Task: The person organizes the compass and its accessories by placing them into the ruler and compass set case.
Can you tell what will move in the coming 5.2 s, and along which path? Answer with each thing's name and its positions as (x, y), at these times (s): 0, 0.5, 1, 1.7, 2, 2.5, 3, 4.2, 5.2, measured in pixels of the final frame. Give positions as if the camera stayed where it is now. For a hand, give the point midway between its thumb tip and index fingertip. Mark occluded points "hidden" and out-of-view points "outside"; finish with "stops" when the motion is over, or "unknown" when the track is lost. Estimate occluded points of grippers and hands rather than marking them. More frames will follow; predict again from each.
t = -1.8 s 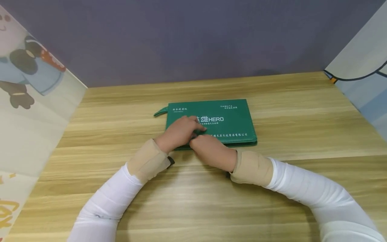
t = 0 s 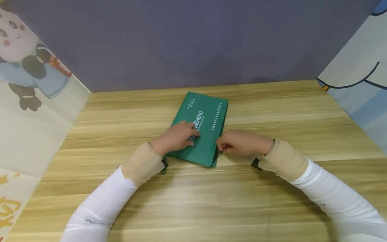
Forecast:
green zippered compass set case: (198, 128) (203, 122) stops
left hand: (198, 142) (204, 137) stops
right hand: (225, 152) (240, 139) (241, 142) (242, 152) (241, 155) (239, 156) (237, 157) (199, 161) (195, 161)

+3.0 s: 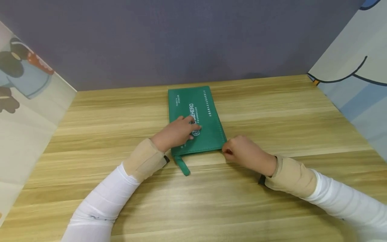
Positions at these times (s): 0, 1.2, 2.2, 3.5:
right hand: (232, 156) (193, 160) (189, 161) (185, 165)

